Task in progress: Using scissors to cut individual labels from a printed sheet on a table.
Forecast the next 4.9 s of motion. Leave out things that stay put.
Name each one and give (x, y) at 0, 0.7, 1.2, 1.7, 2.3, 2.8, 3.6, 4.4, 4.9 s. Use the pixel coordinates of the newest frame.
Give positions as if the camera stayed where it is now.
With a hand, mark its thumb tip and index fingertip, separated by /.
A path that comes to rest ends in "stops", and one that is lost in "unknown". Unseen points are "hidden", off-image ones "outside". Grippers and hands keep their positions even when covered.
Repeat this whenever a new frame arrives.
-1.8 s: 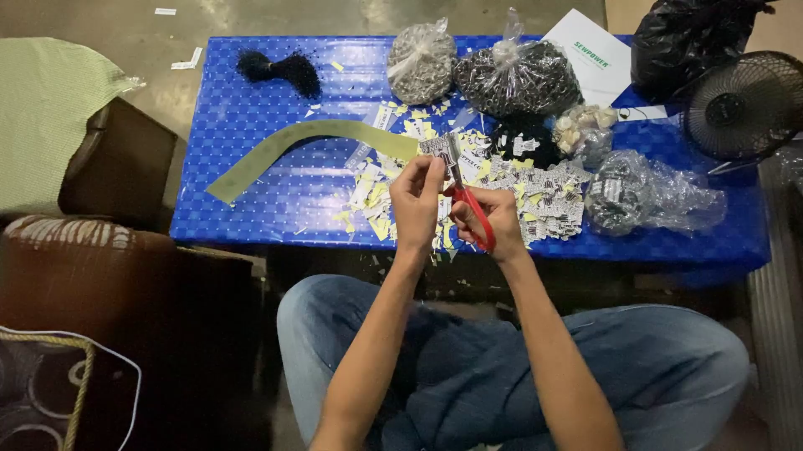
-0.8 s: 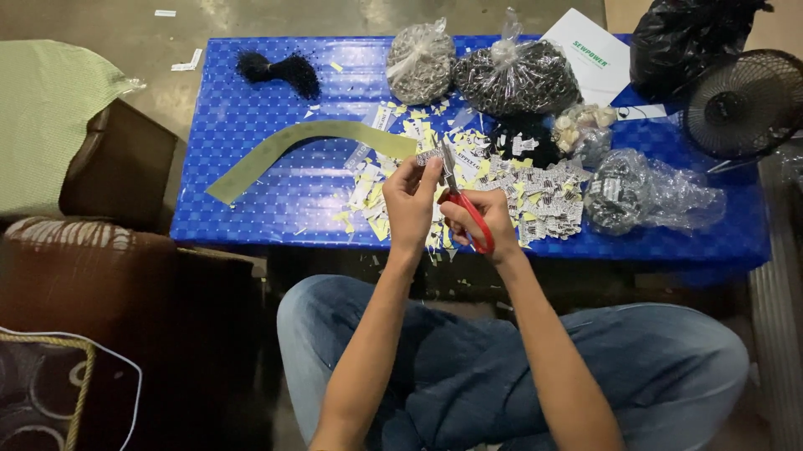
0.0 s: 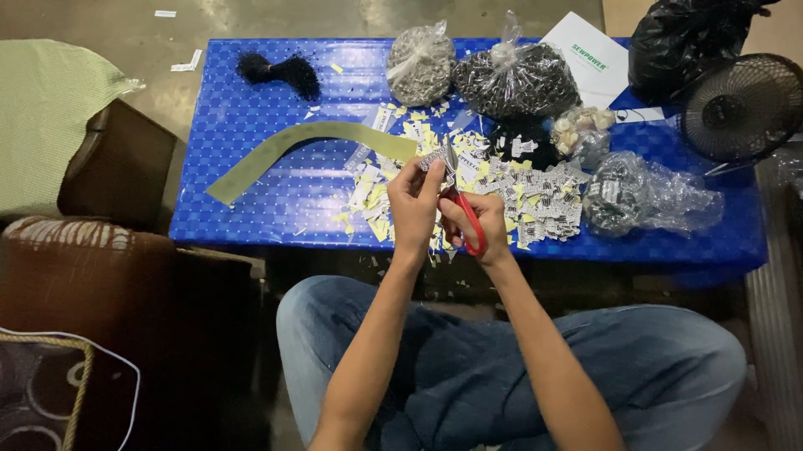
red-handled scissors: (454, 197) (452, 200) (452, 200) (463, 195) (465, 194) (464, 194) (461, 192) (490, 184) (466, 198)
small printed white label: (432, 159) (427, 165) (431, 166) (455, 173) (462, 170) (460, 170) (438, 175) (462, 180) (455, 191)
left hand: (439, 163)/(446, 170) (430, 161)/(436, 163) (434, 163)/(438, 165) (448, 166)/(452, 170) (453, 169)/(456, 176) (453, 169)/(456, 175) (431, 160)/(440, 165) (455, 171)/(465, 172) (450, 170)/(456, 169)
right hand: (439, 200)/(456, 231) (437, 208)/(451, 227) (437, 206)/(454, 229) (447, 197)/(451, 226) (448, 195)/(452, 228) (446, 195)/(454, 229) (446, 191)/(456, 223) (464, 186)/(466, 170) (447, 214)/(447, 197)

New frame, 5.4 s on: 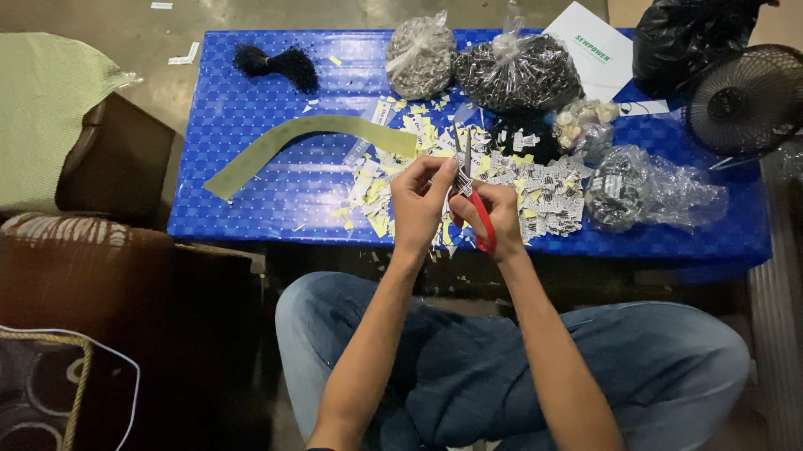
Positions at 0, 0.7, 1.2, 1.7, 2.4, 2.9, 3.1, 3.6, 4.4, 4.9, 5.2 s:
red-handled scissors: (470, 192) (468, 194) (465, 200) (459, 195) (482, 180) (502, 162) (512, 155) (575, 177) (547, 177) (517, 190) (513, 194)
small printed white label: (459, 183) (451, 184) (440, 187) (449, 184) (443, 178) (459, 174) (477, 166) hidden hidden hidden hidden
left hand: (454, 164)/(458, 166) (448, 164)/(452, 168) (443, 174)/(445, 179) (448, 167)/(454, 167) (442, 163)/(446, 165) (454, 163)/(456, 165) (457, 167)/(460, 169) (430, 162)/(432, 164) (418, 190)/(415, 178) (428, 192)/(395, 176) (410, 182)/(390, 172)
right hand: (449, 198)/(457, 217) (453, 202)/(470, 226) (455, 215)/(473, 234) (449, 197)/(453, 228) (456, 175)/(455, 199) (472, 171)/(480, 154) (481, 163)/(491, 147) (566, 165)/(577, 165) (546, 159)/(548, 167) (516, 174)/(521, 182) (509, 179)/(513, 185)

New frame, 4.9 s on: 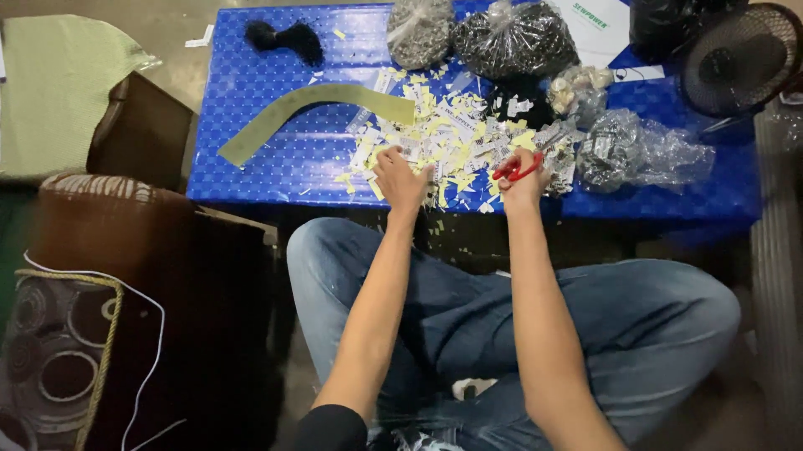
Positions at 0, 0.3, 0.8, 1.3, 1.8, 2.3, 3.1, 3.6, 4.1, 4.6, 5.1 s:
red-handled scissors: (519, 165) (516, 169) (479, 155) (481, 160) (500, 157) (461, 167) (469, 175) (451, 201) (455, 198) (470, 193) (482, 188)
white label with black print: hidden (410, 147) (441, 156) (460, 155) (483, 148) (448, 146) (450, 172) (434, 172) (438, 173) (447, 188) (457, 195)
white label with black print: hidden hidden hidden (443, 154) (419, 152) (416, 145) stops
left hand: (432, 167)/(400, 152) (415, 159)/(397, 149) (431, 145)/(430, 140) (447, 157)/(441, 148) (416, 154)/(411, 147) (434, 149)/(433, 152) (453, 164)/(455, 165) (436, 175)/(436, 179) (441, 177)/(440, 183) (451, 180)/(447, 185) (455, 190)/(454, 184)
right hand: (518, 149)/(524, 157) (512, 154)/(515, 160) (454, 161)/(468, 142) (461, 163)/(470, 154) (481, 155)/(487, 155) (441, 170)/(448, 163) (451, 171)/(458, 176) (430, 209)/(441, 209) (438, 204)/(446, 211) (454, 192)/(458, 206) (466, 194)/(469, 185)

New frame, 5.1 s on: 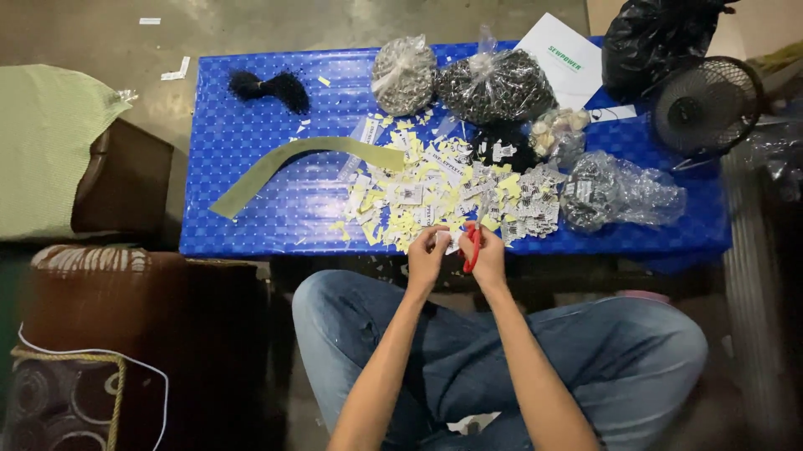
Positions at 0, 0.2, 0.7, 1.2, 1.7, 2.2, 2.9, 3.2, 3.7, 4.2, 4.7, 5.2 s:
red-handled scissors: (476, 232) (473, 233) (484, 234) (477, 235) (456, 242) (460, 236) (474, 220) (469, 217) (465, 217) (468, 208) (455, 232) (463, 227)
white label with black print: (452, 239) (452, 241) (450, 233) (452, 230) (432, 212) (438, 212) (445, 218) (447, 210) (442, 220) (448, 222) (439, 243) (440, 234)
left hand: (449, 235)/(448, 227) (448, 231)/(444, 226) (464, 239)/(453, 226) (451, 229)/(450, 244) (435, 217)/(437, 230) (445, 221)/(443, 234) (454, 221)/(449, 229) (445, 215)/(443, 227) (441, 222)/(441, 232) (448, 225)/(451, 223) (432, 232)/(429, 229) (435, 234)/(437, 235)
right hand: (460, 239)/(462, 228) (457, 246)/(461, 231) (467, 242)/(473, 228) (458, 243)/(466, 229) (436, 246)/(446, 256) (444, 232)/(451, 254) (456, 220)/(461, 212) (452, 220)/(453, 217) (448, 225)/(452, 215) (444, 216)/(456, 205) (441, 247)/(444, 231) (444, 236)/(448, 221)

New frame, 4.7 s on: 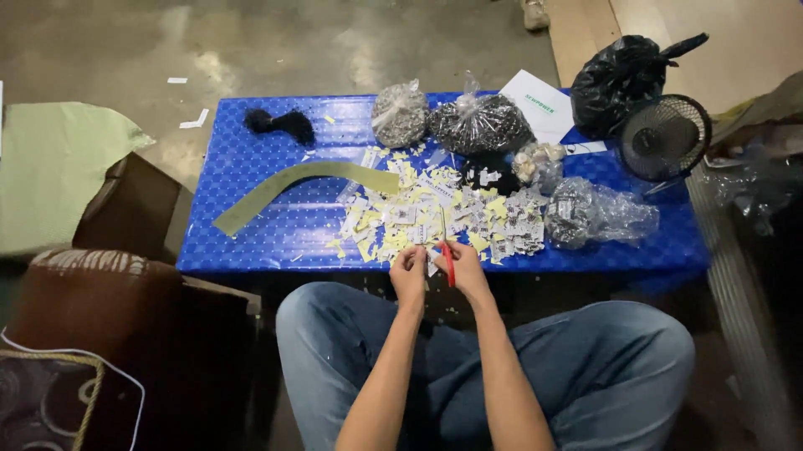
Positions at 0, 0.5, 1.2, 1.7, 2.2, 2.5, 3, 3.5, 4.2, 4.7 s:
red-handled scissors: (445, 248) (453, 246) (460, 236) (472, 227) (474, 229) (449, 230) (439, 227) (436, 227) stops
white label with black print: (430, 259) (432, 254) (438, 244) (432, 230) (449, 238) (434, 226) (424, 207) (417, 201) stops
left hand: (424, 249)/(421, 248) (427, 253)/(428, 255) (432, 239)/(436, 256) (435, 237)/(437, 246) (448, 237)/(449, 252) (424, 222)/(430, 229) (421, 207)/(423, 227) (415, 200)/(417, 222) stops
right hand: (432, 262)/(435, 248) (435, 253)/(439, 242) (441, 242)/(447, 244) (455, 239)/(461, 224) (454, 240)/(459, 225) (433, 240)/(437, 228) (418, 235)/(426, 235) (422, 232)/(427, 240) (423, 226)/(431, 241) (420, 224)/(431, 244)

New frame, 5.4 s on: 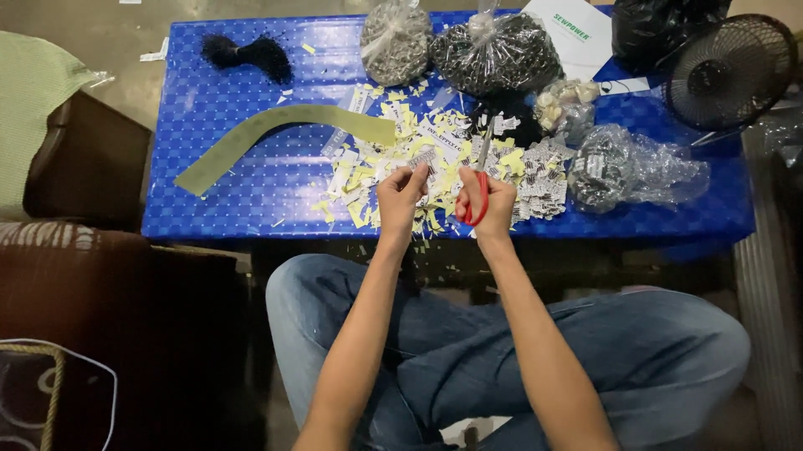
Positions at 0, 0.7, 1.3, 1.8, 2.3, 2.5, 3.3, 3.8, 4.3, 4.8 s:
red-handled scissors: (479, 177) (465, 174) (462, 158) (465, 158) (460, 169) (433, 189) stops
left hand: (426, 163)/(427, 183) (429, 169)/(431, 176) (417, 168)/(419, 167) (430, 174)/(431, 173) (421, 170)/(423, 179) (414, 162)/(414, 174) (428, 172)/(427, 172) (417, 169)/(417, 170) (421, 169)/(420, 173) (419, 168)/(418, 180)
right hand: (462, 167)/(465, 201) (434, 179)/(458, 152) (450, 172)/(459, 156) (443, 174)/(459, 154) (441, 176)/(448, 158) (413, 201)/(415, 177) (431, 191)/(428, 210) (426, 196)/(434, 219) (428, 195)/(441, 215) (431, 192)/(435, 208)

